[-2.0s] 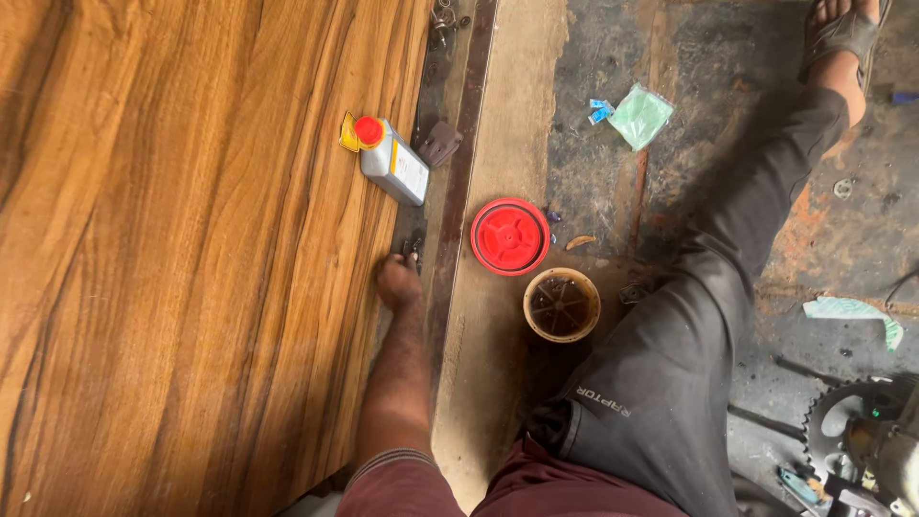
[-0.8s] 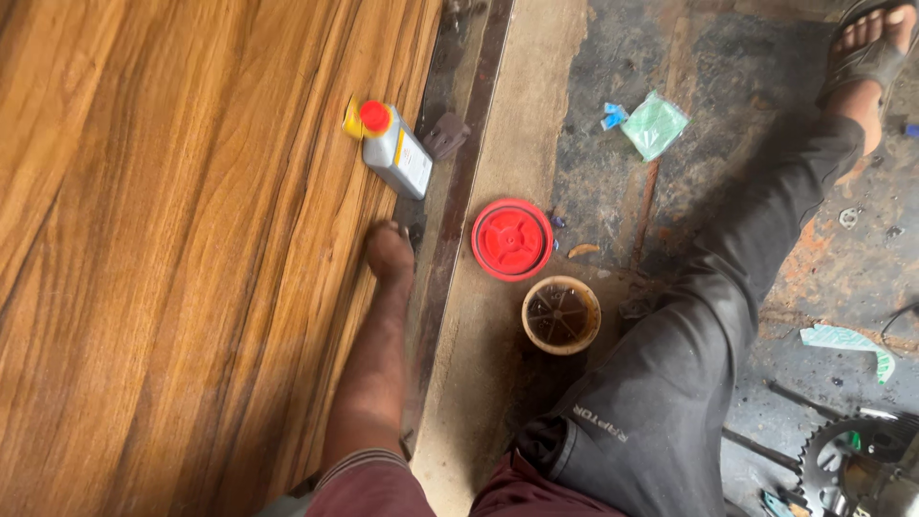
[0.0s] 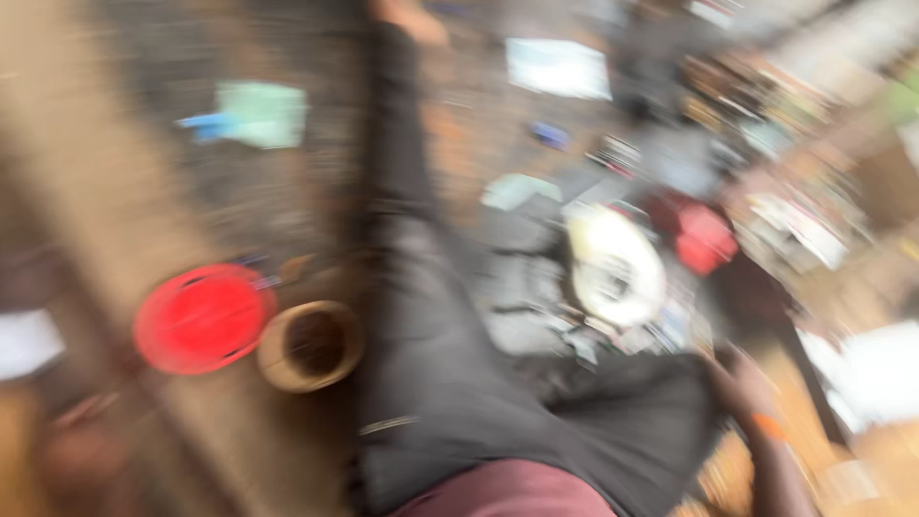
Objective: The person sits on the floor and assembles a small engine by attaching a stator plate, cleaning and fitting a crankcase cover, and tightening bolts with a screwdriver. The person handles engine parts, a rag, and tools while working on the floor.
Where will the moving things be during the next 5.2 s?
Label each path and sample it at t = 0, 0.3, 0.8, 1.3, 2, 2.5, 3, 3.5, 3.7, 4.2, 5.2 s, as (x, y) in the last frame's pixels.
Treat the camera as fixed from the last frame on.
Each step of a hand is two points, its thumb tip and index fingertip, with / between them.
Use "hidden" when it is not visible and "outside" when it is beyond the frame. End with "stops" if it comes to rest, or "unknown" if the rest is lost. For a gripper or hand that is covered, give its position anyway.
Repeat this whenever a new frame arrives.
dirty grey-pink rag: hidden (653, 299) (649, 273) (545, 324) (486, 306) (477, 253) (475, 291) (491, 282) (490, 277) (527, 270) (682, 310)
bunch of small metal bolts: hidden hidden hidden hidden hidden hidden hidden hidden hidden (469, 312) (549, 411)
left hand: (128, 314)/(105, 317) (197, 207)/(227, 204) (405, 196)/(452, 192) (536, 220)/(572, 205) (474, 264)/(516, 195) (445, 247)/(489, 221) (437, 245)/(483, 249) (457, 257)/(486, 256) (458, 258)/(490, 259) (453, 255)/(493, 247) (564, 379)/(582, 383)
right hand: (694, 349)/(712, 347) (669, 317)/(686, 307) (672, 257)/(683, 256) (579, 257)/(584, 234) (544, 248)/(532, 210) (476, 283)/(520, 227) (487, 290)/(490, 283) (512, 296)/(514, 273) (516, 287)/(510, 276) (573, 254)/(568, 242) (573, 397)/(575, 379)

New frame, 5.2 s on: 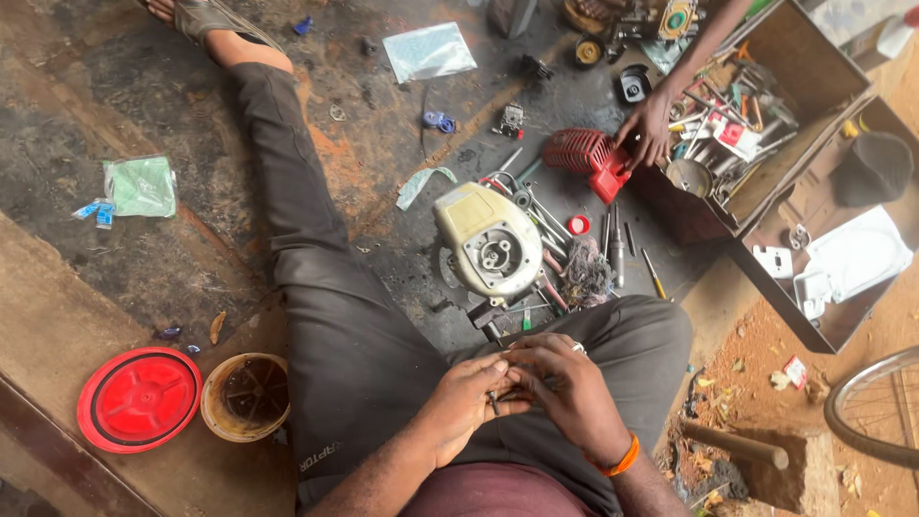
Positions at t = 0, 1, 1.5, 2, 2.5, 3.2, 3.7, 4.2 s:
bunch of small metal bolts: (495, 396) (448, 389) (447, 371) (487, 309) (485, 307) (449, 371) (473, 385) (410, 301)
left hand: (503, 361)/(528, 358) (453, 371)/(457, 364) (463, 360)/(467, 357) (482, 322)/(484, 309) (491, 313)/(481, 310) (445, 358)/(461, 338) (469, 388)/(490, 360) (415, 290)/(418, 284)
right hand: (513, 377)/(512, 358) (544, 281)/(557, 267) (537, 287)/(546, 278) (537, 291)/(544, 270) (543, 296)/(548, 278) (502, 359)/(507, 333) (492, 399)/(480, 376) (558, 224)/(548, 217)

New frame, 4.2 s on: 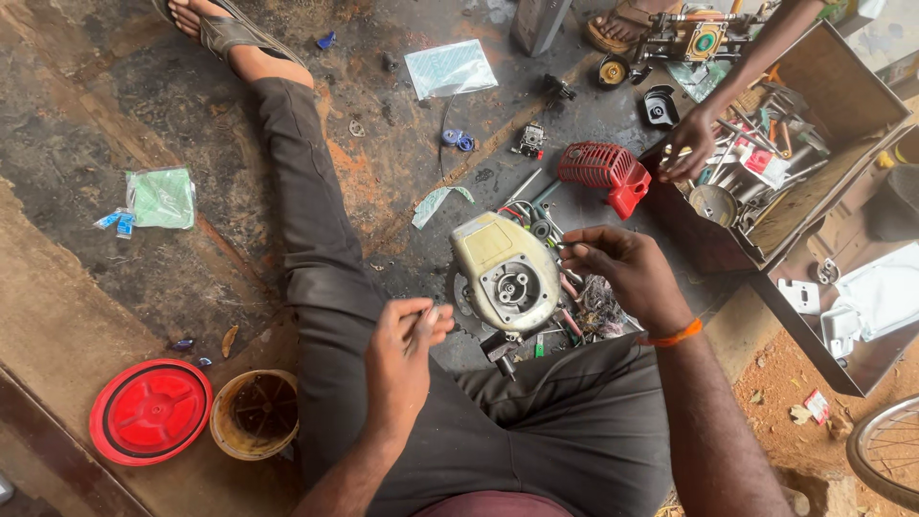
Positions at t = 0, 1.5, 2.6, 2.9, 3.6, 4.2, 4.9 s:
teal T-handle screwdriver: hidden hidden hidden hidden (508, 261) (510, 264) (521, 248)
left hand: (430, 312)/(433, 305) (462, 299)/(463, 286) (469, 296)/(461, 270) (472, 286)/(464, 272) (497, 277)/(502, 256) (498, 278)/(504, 261) (504, 282)/(494, 267)
right hand: (579, 250)/(568, 242) (566, 241)/(559, 234) (539, 344)/(540, 322) (609, 354)/(605, 333) (529, 271)/(510, 246) (529, 280)/(507, 254) (510, 268)/(503, 212)

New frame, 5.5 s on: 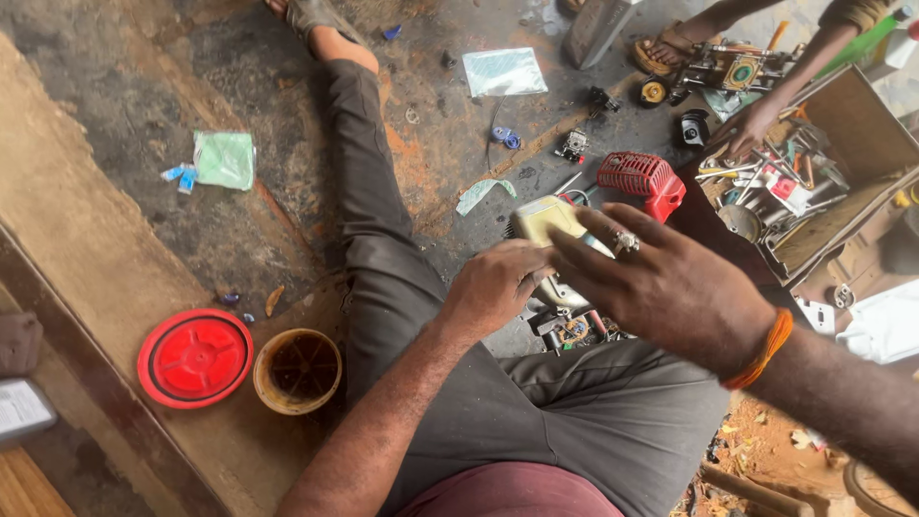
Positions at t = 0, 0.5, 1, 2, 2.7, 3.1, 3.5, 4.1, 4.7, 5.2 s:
teal T-handle screwdriver: (565, 249) (560, 258) (578, 270) (585, 233) (558, 256) (564, 238) (559, 245) (548, 243) (540, 248) (545, 241)
left hand: (551, 274)/(554, 253) (548, 272)/(546, 261) (545, 273)/(544, 262) (542, 272)/(539, 259) (535, 274)/(533, 257) (550, 261)/(541, 249) (530, 264)/(539, 242) (518, 263)/(523, 246) (518, 263)/(518, 254) (521, 267)/(520, 254)
right hand: (631, 285)/(546, 256) (569, 270)/(535, 207) (585, 247)/(580, 229) (573, 260)/(566, 211) (578, 263)/(564, 226) (617, 200)/(593, 192) (544, 267)/(538, 245) (530, 265)/(533, 228) (526, 261)/(538, 245) (536, 258)/(539, 243)

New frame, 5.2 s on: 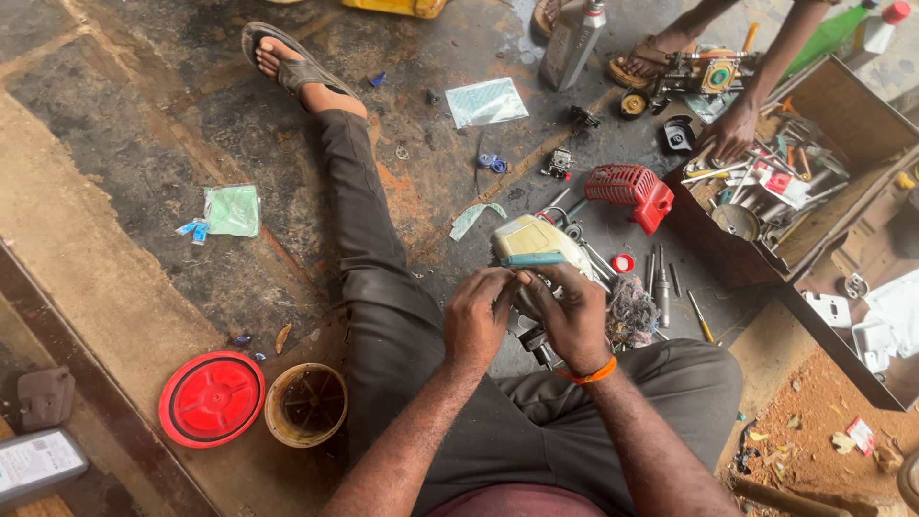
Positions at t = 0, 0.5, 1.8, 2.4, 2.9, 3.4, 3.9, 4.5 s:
teal T-handle screwdriver: (533, 260) (548, 268) (548, 256) (548, 277) (548, 258) (558, 267) (539, 272) (559, 265)
right hand: (524, 278)/(526, 263) (552, 293)/(536, 247) (537, 277)/(524, 216) (548, 290)/(513, 227) (542, 264)/(569, 258) (541, 271)/(528, 208) (563, 281)/(522, 231) (551, 276)/(515, 221)

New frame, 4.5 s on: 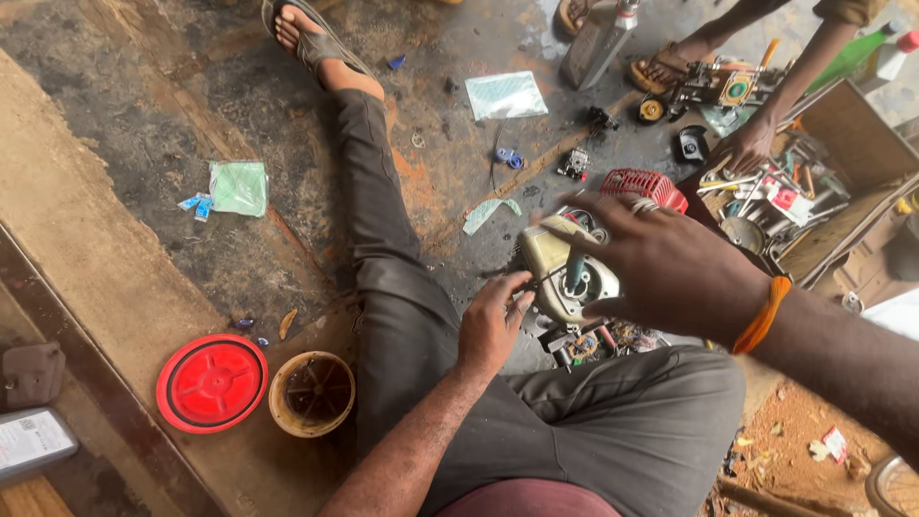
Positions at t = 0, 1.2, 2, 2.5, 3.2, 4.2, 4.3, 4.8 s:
teal T-handle screwdriver: (574, 266) (565, 277) (577, 257) (565, 269) (580, 267) (558, 279) (566, 278) (568, 271)
left hand: (529, 295)/(525, 274) (522, 293)/(532, 287) (525, 287)/(532, 282) (527, 291)/(530, 279) (530, 293)/(530, 281) (575, 320)/(525, 284) stops
right hand: (575, 278)/(543, 220) (574, 278)/(570, 232) (572, 266)/(555, 222) (565, 261)/(566, 239) (575, 271)/(574, 249) (575, 301)/(528, 253) (579, 290)/(552, 233) (583, 284)/(562, 226)

